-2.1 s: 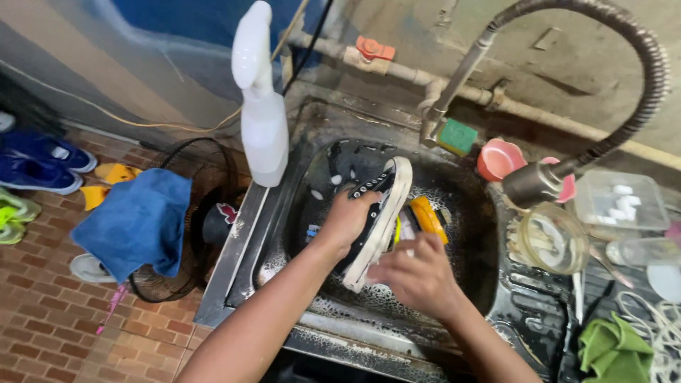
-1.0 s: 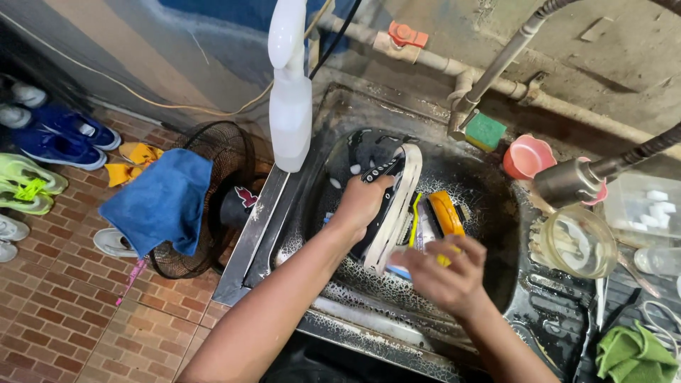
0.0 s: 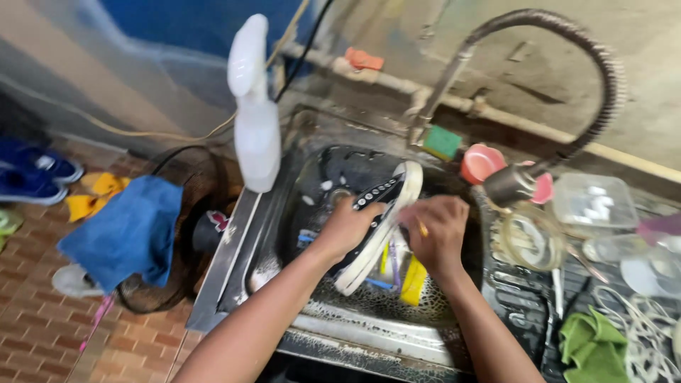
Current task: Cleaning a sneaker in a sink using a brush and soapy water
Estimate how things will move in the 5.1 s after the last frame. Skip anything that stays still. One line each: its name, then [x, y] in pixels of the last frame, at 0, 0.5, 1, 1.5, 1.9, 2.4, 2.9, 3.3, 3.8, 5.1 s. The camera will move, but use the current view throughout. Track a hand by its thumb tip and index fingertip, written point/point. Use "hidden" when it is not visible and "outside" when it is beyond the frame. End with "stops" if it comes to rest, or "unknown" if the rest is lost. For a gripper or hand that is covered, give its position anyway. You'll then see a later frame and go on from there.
black canvas sneaker with white sole: [377, 228] [387, 232] [385, 230] [385, 228] [383, 230] [375, 222] [377, 222] [405, 234] [399, 215] [358, 222]
small worn white sponge piece: hidden [405, 219] [400, 218] [418, 208] [432, 200] [397, 227] [439, 208] [469, 194] [459, 202] [409, 215]
left hand: [373, 204]/[365, 209] [398, 211]/[391, 223] [383, 207]/[372, 215] [383, 206]/[371, 215] [386, 205]/[374, 213] [382, 190]/[377, 199] [385, 193]/[380, 203] [411, 233]/[406, 234] [390, 209]/[393, 201] [391, 211]/[385, 207]
right hand: [407, 212]/[407, 217] [408, 216]/[408, 221] [403, 217]/[399, 220] [439, 203]/[436, 206] [434, 205]/[431, 202] [394, 228]/[392, 229] [372, 259]/[372, 258] [465, 193]/[460, 173] [459, 204]/[455, 194] [415, 210]/[411, 218]

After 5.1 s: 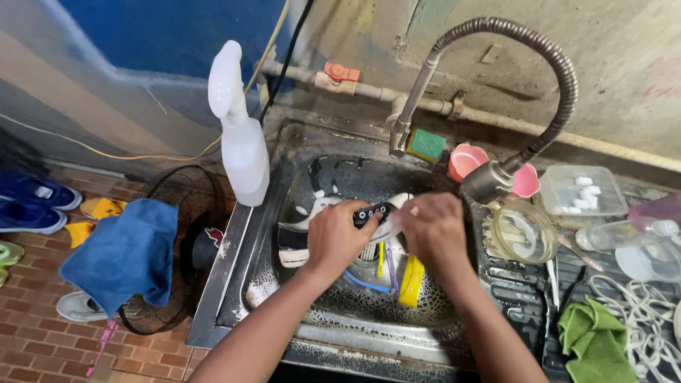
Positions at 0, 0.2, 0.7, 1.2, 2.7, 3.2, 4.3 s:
black canvas sneaker with white sole: [346, 229] [353, 230] [362, 235] [359, 235] [362, 234] [411, 257] [361, 229]
small worn white sponge piece: [395, 218] [377, 231] hidden hidden [439, 233] [528, 339] outside
left hand: [376, 215]/[371, 213] [372, 210]/[367, 209] [368, 203]/[372, 213] [362, 199]/[367, 208] [381, 212]/[376, 218] [409, 259]/[404, 241] [352, 206]/[354, 206]
right hand: [401, 213]/[397, 221] [379, 232]/[378, 231] [387, 225]/[384, 229] [399, 214]/[396, 212] [436, 230]/[430, 231] [540, 338]/[522, 330] outside

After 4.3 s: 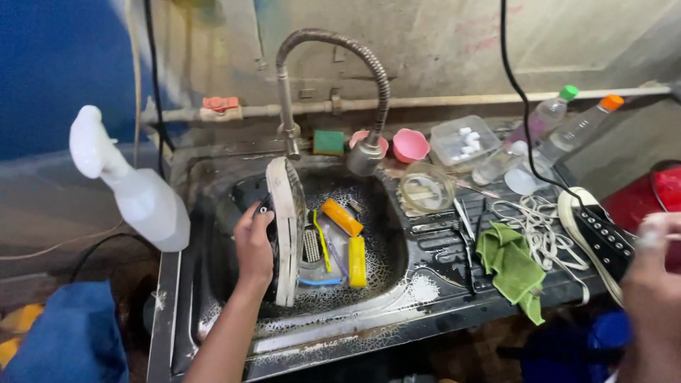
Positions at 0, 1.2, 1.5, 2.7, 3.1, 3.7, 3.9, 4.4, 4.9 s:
black canvas sneaker with white sole: [282, 232] [273, 221] [271, 219] [262, 217] [265, 220] [270, 238] [271, 241] stops
small fresh white sponge piece: hidden hidden hidden [363, 145] [357, 157] [343, 182] [326, 190] [310, 210] [308, 209]
left hand: [267, 215]/[269, 214] [266, 215]/[264, 210] [274, 217]/[268, 203] [289, 223]/[279, 199] [289, 214]/[278, 209] [304, 212]/[301, 219] [306, 213]/[303, 221] [300, 210]/[301, 218] [300, 208]/[301, 221]
right hand: [605, 230]/[621, 228] [471, 136]/[476, 135] [467, 131]/[474, 127] [368, 152]/[370, 148] [370, 171]/[368, 156] [344, 187]/[345, 177] [326, 194]/[327, 184] [312, 210]/[308, 211] [307, 207]/[307, 213]

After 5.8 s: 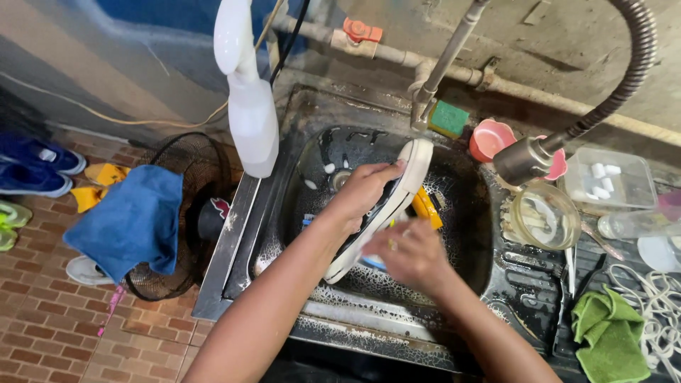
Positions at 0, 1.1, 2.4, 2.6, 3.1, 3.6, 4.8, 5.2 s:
black canvas sneaker with white sole: [380, 213] [377, 206] [378, 207] [377, 201] [376, 202] [379, 200] [389, 197] [383, 191]
small fresh white sponge piece: hidden hidden hidden [447, 204] [409, 222] [463, 183] [438, 223] [431, 236]
left hand: [401, 165]/[398, 178] [400, 159]/[396, 168] [424, 203]/[416, 212] [420, 187]/[416, 204] [409, 178]/[412, 194] [413, 183]/[416, 195] [417, 185]/[397, 208] [430, 195]/[400, 215]
right hand: [375, 240]/[373, 243] [433, 195]/[427, 204] [454, 197]/[456, 198] [449, 195]/[453, 199] [429, 203]/[423, 214] [466, 178]/[464, 187] [445, 207]/[444, 222] [431, 226]/[435, 234]

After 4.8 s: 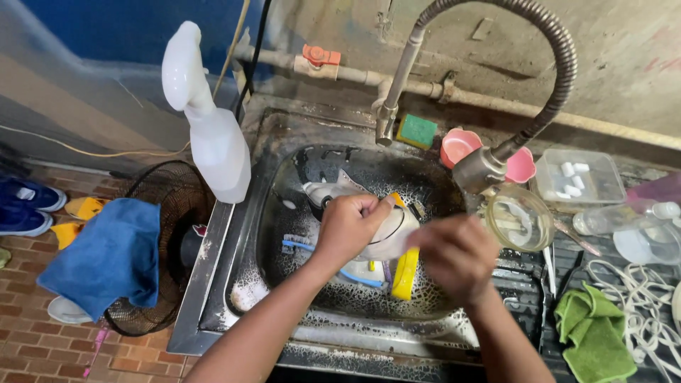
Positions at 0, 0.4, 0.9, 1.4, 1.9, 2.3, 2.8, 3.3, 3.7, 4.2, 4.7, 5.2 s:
black canvas sneaker with white sole: [364, 216] [355, 211] [369, 209] [365, 210] [389, 213] [396, 219] [394, 220] [387, 221] [383, 226] [372, 215] [360, 214] [347, 222]
small fresh white sponge piece: [410, 240] [404, 255] [418, 239] [417, 243] [420, 239] [432, 235] [433, 223] [418, 271] [410, 259] [445, 215] [439, 210] [418, 199]
left hand: [390, 202]/[372, 226] [401, 212]/[374, 234] [403, 211]/[372, 231] [401, 212]/[371, 232] [407, 230]/[367, 244] [399, 217]/[364, 237] [397, 213]/[365, 237] [397, 209]/[369, 235] [397, 203]/[373, 230] [395, 234]/[395, 206] [397, 237]/[394, 209] [386, 248]/[399, 223]
right hand: [414, 225]/[416, 239] [403, 244]/[408, 252] [422, 236]/[417, 248] [417, 244]/[428, 266] [436, 230]/[421, 246] [437, 231]/[433, 244] [442, 227]/[436, 236] [435, 249]/[418, 263] [430, 251]/[425, 257] [461, 210]/[447, 219] [440, 205]/[436, 214] [417, 198]/[421, 202]

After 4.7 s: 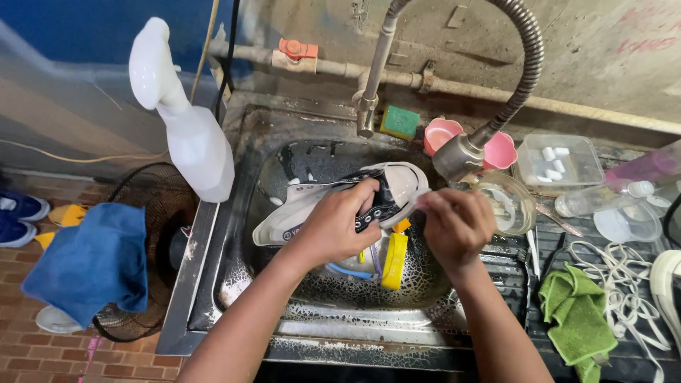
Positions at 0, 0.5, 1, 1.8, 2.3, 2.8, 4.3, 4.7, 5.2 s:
black canvas sneaker with white sole: [343, 207] [332, 217] [345, 222] [325, 225] [333, 241] [333, 238] [326, 232] [324, 228] [329, 234]
small fresh white sponge piece: [419, 200] [400, 191] [406, 197] [325, 270] [313, 314] [318, 312] [314, 312] hidden hidden
left hand: [380, 228]/[376, 202] [371, 240]/[383, 215] [374, 221]/[376, 196] [329, 176]/[332, 182] [333, 193]/[336, 198] [336, 195]/[334, 197] [331, 183]/[335, 190] stops
right hand: [419, 195]/[416, 204] [399, 190]/[404, 194] [409, 189]/[410, 197] [333, 248]/[332, 262] [332, 295]/[317, 305] [329, 317]/[320, 314] [314, 303]/[340, 299] [314, 307]/[326, 303] [330, 300]/[338, 296]

